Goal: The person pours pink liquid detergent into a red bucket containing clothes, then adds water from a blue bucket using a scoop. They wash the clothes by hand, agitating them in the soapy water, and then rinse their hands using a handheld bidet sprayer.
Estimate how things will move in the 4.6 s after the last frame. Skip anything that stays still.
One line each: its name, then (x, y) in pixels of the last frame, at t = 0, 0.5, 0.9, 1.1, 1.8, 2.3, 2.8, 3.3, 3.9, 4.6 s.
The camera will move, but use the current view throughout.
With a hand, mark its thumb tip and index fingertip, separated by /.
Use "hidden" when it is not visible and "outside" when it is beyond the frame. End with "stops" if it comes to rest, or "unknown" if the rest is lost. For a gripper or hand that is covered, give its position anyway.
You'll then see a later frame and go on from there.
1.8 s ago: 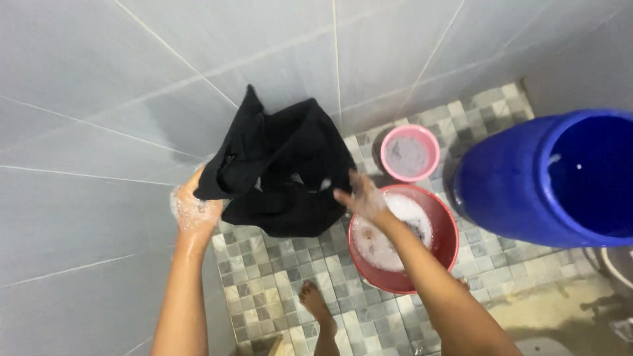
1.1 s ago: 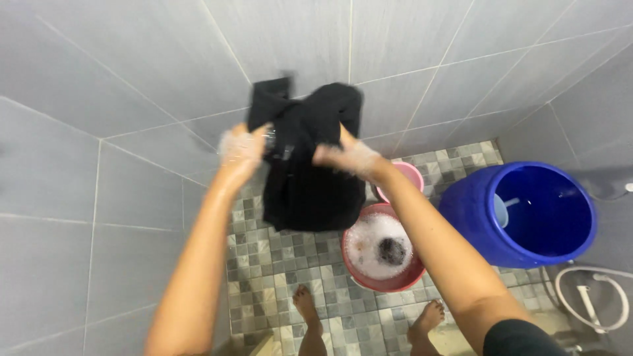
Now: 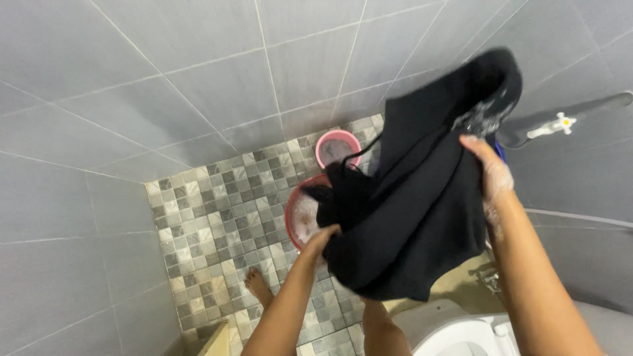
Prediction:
black garment: (420, 188) (353, 213) (327, 211) (328, 219) (336, 210) (330, 211) (327, 210) (323, 229) stops
left hand: (338, 227)/(341, 234) (299, 225)/(299, 228) (318, 229)/(292, 221) (292, 248)/(293, 224) (331, 228)/(347, 209) (304, 233)/(303, 203) (327, 235)/(323, 207) (321, 226)/(320, 222) (330, 239)/(325, 225) (326, 247)/(320, 235)
right hand: (466, 141)/(451, 143) (376, 207)/(382, 195) (329, 241)/(335, 221) (350, 235)/(348, 224) (375, 240)/(370, 234) (344, 244)/(340, 231) (330, 236)/(333, 208) (326, 243)/(329, 223) (330, 239)/(332, 223) (331, 252)/(331, 239)

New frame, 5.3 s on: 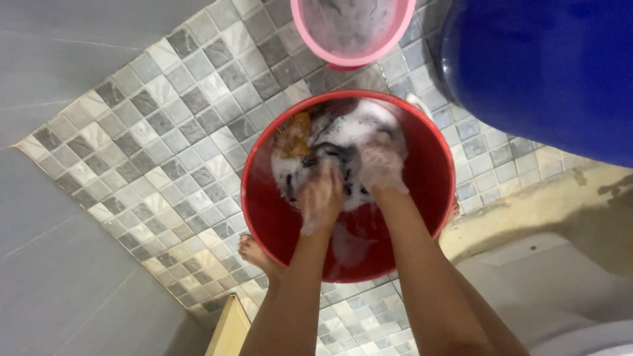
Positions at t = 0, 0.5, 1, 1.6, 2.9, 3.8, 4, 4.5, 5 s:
black garment: (334, 168) (336, 174) (338, 186) (349, 170) (345, 195) (344, 178) (348, 191) stops
left hand: (339, 181)/(328, 171) (338, 220)/(337, 187) (341, 255)/(320, 197) (337, 171)/(323, 157) (316, 152)/(307, 134) (322, 172)/(316, 145) (325, 173)/(320, 152) (335, 200)/(328, 176) (338, 192)/(330, 173)
right hand: (365, 168)/(365, 152) (358, 197)/(347, 173) (372, 235)/(363, 206) (357, 155)/(358, 144) (352, 142)/(354, 131) (333, 170)/(326, 143) (339, 161)/(334, 137) (349, 208)/(348, 184) (355, 194)/(357, 174)

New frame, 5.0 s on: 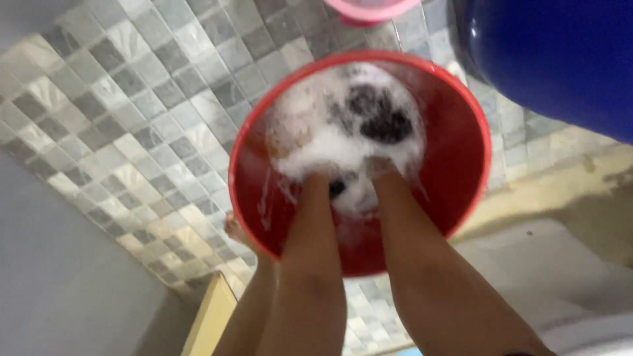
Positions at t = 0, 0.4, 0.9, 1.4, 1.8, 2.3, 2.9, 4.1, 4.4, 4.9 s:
black garment: (351, 173) (354, 176) (343, 185) outside (356, 247) (345, 180) (349, 170) (274, 137) (281, 143) (256, 161)
left hand: (338, 174)/(330, 153) (341, 201)/(333, 180) (340, 204)/(327, 172) outside (332, 280)/(313, 231) (348, 196)/(341, 168) (350, 170)/(340, 147) (265, 147)/(243, 130) (267, 147)/(247, 131) (252, 184)/(216, 160)
right hand: (356, 176)/(359, 155) (351, 181)/(353, 162) (338, 208)/(345, 182) outside (377, 275)/(363, 238) (370, 203)/(359, 166) (360, 161)/(357, 149) (285, 117)/(286, 108) (289, 121)/(290, 115) (301, 164)/(302, 157)

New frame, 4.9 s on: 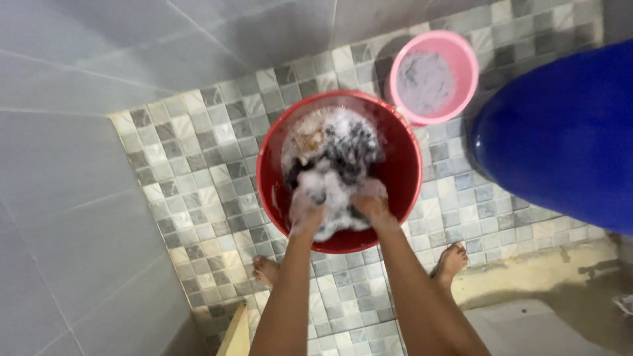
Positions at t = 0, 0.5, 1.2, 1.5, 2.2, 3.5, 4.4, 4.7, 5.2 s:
black garment: (334, 188) (346, 213) (333, 178) (334, 181) (343, 188) (226, 179) stops
left hand: (325, 204)/(303, 183) (323, 230)/(296, 202) (322, 188)/(329, 156) (315, 174)/(322, 149) (329, 206)/(334, 194) (246, 177)/(247, 171) (421, 244)/(420, 234) (476, 269)/(473, 260) (595, 301)/(586, 295)
right hand: (358, 199)/(359, 194) (360, 240)/(359, 211) (355, 177)/(340, 149) (343, 165)/(335, 135) (345, 196)/(345, 177) (271, 196)/(269, 186) (507, 269)/(509, 240) (594, 306)/(594, 285) outside

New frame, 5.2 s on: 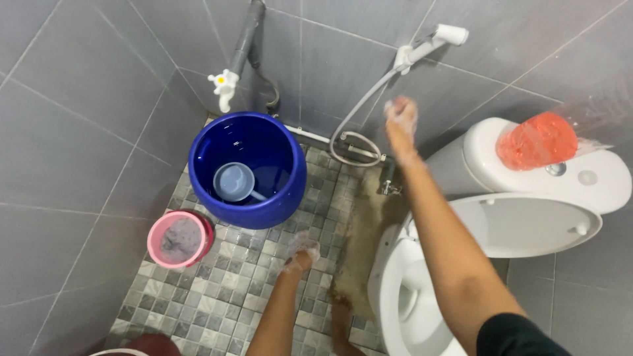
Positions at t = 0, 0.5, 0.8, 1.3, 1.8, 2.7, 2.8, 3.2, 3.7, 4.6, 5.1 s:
white handheld bidet sprayer: (435, 43) (455, 33) (376, 117) outside outside outside outside outside outside outside outside
left hand: (312, 244)/(311, 244) (321, 251)/(320, 252) (275, 270)/(275, 272) (238, 305)/(240, 308) (226, 307)/(226, 312) (189, 317)/(194, 307) (187, 319)/(194, 306) (209, 313)/(201, 307) (216, 324)/(215, 305) (186, 328)/(187, 329) (201, 320)/(205, 324)
right hand: (391, 106)/(400, 102) (453, 25)/(456, 19) (357, 140)/(377, 116) outside outside outside outside outside outside outside outside

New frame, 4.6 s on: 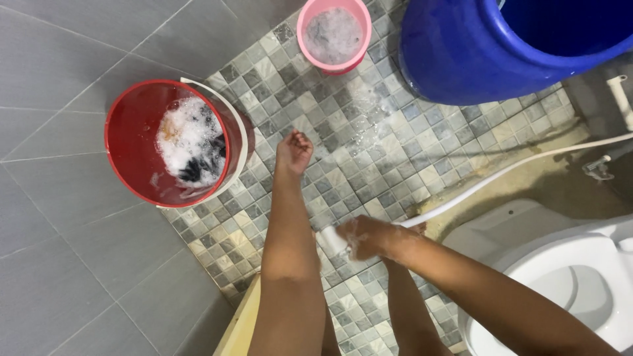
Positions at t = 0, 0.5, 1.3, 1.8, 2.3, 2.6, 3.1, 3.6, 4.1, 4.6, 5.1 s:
white handheld bidet sprayer: (338, 239) (341, 209) (366, 187) (520, 195) outside outside outside (624, 149) (628, 147) outside outside
left hand: (294, 131)/(296, 132) (315, 136)/(319, 142) (366, 179)/(370, 179) (530, 185)/(528, 185) outside outside outside outside/(613, 150) outside/(617, 151) outside outside/(618, 153)
right hand: (352, 253)/(348, 241) (351, 225)/(347, 208) (373, 187)/(352, 158) (547, 130)/(535, 119) (622, 127)/(615, 118) (589, 129)/(591, 127) (577, 130)/(585, 122) (593, 131)/(586, 132) (627, 119)/(629, 126) outside (622, 123)/(628, 117)

